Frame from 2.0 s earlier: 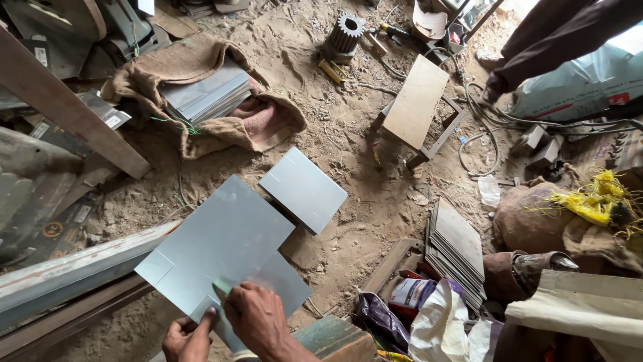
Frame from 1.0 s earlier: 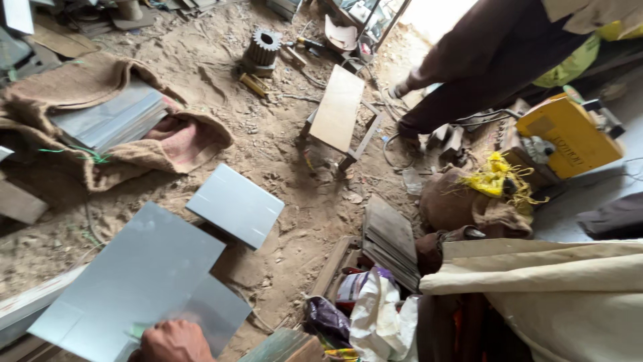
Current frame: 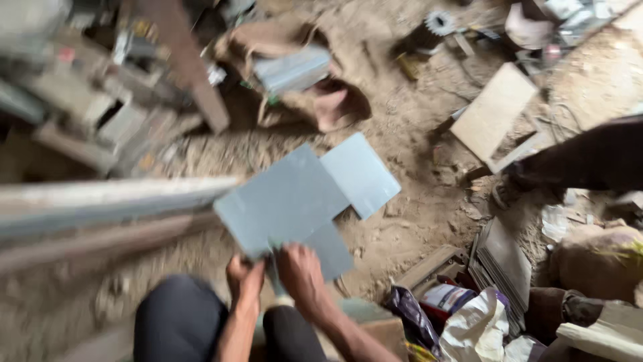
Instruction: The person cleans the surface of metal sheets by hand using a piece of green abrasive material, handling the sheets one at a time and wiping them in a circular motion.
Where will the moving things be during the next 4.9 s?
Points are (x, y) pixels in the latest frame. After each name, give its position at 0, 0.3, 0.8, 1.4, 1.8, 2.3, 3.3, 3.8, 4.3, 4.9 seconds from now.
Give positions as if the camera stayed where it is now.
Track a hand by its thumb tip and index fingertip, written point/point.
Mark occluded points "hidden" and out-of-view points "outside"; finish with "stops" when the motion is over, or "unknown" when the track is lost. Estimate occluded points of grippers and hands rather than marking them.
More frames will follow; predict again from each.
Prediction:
green abrasive disc piece: (275, 248) (278, 238) (273, 240) (278, 244) (267, 237) (270, 238) (268, 235) (268, 235) (267, 236) (267, 241)
small metal template piece: (262, 252) (270, 242) (262, 248) (265, 245) (257, 247) (261, 248) (263, 248) (263, 248) (262, 248) (261, 253)
right hand: (286, 256)/(288, 258) (283, 247)/(288, 251) (276, 247)/(282, 251) (280, 250)/(286, 252) (273, 244)/(278, 248) (273, 246)/(279, 249) (271, 244)/(281, 247) (271, 245)/(281, 249) (271, 243)/(280, 248) (270, 248)/(279, 255)

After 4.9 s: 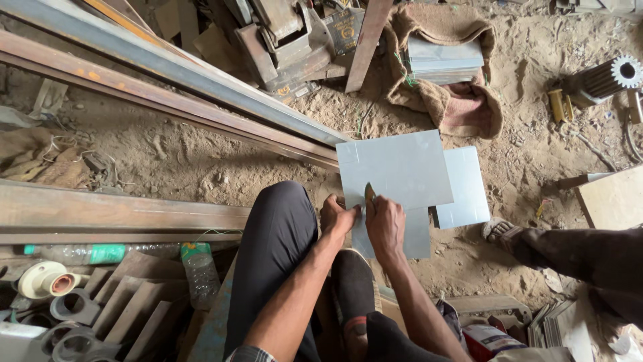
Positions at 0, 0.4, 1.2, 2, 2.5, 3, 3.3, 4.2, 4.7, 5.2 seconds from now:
grey metal sheet with scribed marks: (394, 173) (398, 175) (390, 167) (399, 166) (396, 165) (400, 168) (407, 185) (397, 218) (393, 219) (392, 221)
green abrasive disc piece: (370, 193) (371, 193) (370, 202) (378, 205) (372, 180) (404, 228) (409, 219) (389, 227) (390, 220) (390, 220)
left hand: (360, 205)/(348, 202) (364, 208)/(350, 207) (357, 201)/(345, 202) (364, 201)/(350, 201) (361, 204)/(348, 202) (368, 195)/(357, 190) (367, 201)/(358, 193) (346, 204)/(337, 197) (347, 205)/(337, 197) (348, 203)/(342, 194)
right hand: (370, 200)/(374, 210) (371, 201)/(376, 210) (374, 208)/(375, 214) (376, 209)/(381, 216) (377, 191)/(379, 195) (404, 230)/(411, 249) (410, 223)/(413, 241) (391, 229)/(393, 240) (420, 221)/(434, 207) (525, 241)/(525, 229)

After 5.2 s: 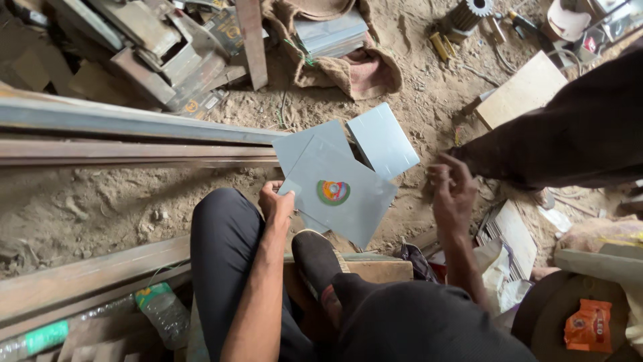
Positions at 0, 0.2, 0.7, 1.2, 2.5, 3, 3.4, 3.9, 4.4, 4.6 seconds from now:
green abrasive disc piece: (333, 192) (333, 192) (332, 195) (308, 182) (290, 174) (291, 174) (288, 172) (292, 174) (288, 173) (296, 179)
left hand: (291, 191)/(282, 186) (289, 191)/(280, 184) (291, 196)/(280, 191) (294, 194)/(288, 195) (297, 195)/(291, 195) (294, 194)/(289, 192) stops
right hand: (441, 166)/(439, 156) (384, 188)/(386, 175) (339, 205)/(340, 181) (310, 189)/(311, 183) (296, 180)/(293, 176) (297, 179)/(295, 178) (295, 175)/(289, 171) (298, 178)/(293, 175) (295, 178)/(293, 176) (302, 182)/(299, 178)

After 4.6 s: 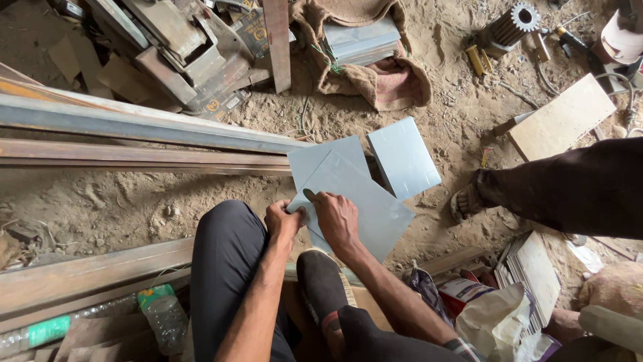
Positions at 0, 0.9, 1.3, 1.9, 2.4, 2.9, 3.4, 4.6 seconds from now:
green abrasive disc piece: (309, 196) (306, 191) (297, 184) (325, 205) (344, 209) (342, 207) (342, 208) (340, 201)
small metal template piece: (296, 204) (296, 206) (298, 209) (296, 211) (281, 200) (299, 215) hidden hidden
left hand: (304, 207)/(299, 205) (302, 209)/(297, 207) (304, 210)/(300, 208) (303, 215)/(295, 213) (280, 200)/(273, 202) (284, 203)/(298, 204) (303, 190)/(316, 212) (295, 185)/(306, 202)
right hand: (315, 202)/(313, 197) (315, 197)/(306, 191) (305, 193)/(303, 191) (324, 212)/(328, 206) (341, 213)/(353, 191) (341, 213)/(353, 191) (340, 213)/(353, 189) (339, 208)/(350, 190)

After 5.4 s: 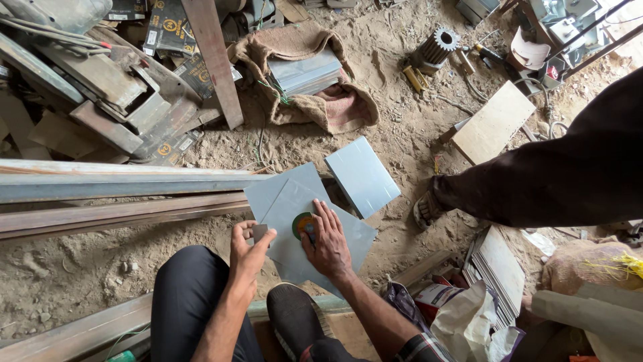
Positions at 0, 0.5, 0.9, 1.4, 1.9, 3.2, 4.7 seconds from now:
small metal template piece: (259, 232) (258, 238) (264, 233) (263, 232) (277, 240) (275, 241) (267, 234)
left hand: (272, 232)/(255, 225) (276, 230)/(266, 220) (281, 232)/(272, 223) (280, 235)/(270, 224) (287, 245)/(273, 230) (287, 245)/(272, 232) (284, 241)/(271, 225)

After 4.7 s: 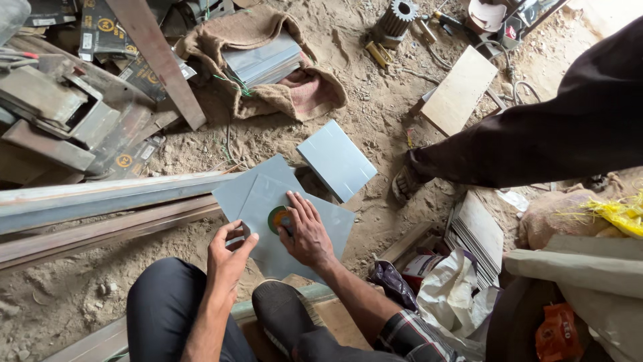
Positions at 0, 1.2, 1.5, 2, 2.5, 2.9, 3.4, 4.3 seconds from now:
small metal template piece: (237, 233) (237, 240) (213, 241) hidden hidden hidden hidden (287, 290)
left hand: (256, 238)/(242, 222) (254, 246)/(240, 231) (229, 245)/(215, 232) (272, 219)/(278, 200) (289, 228)/(286, 204) (261, 226)/(268, 204) unknown

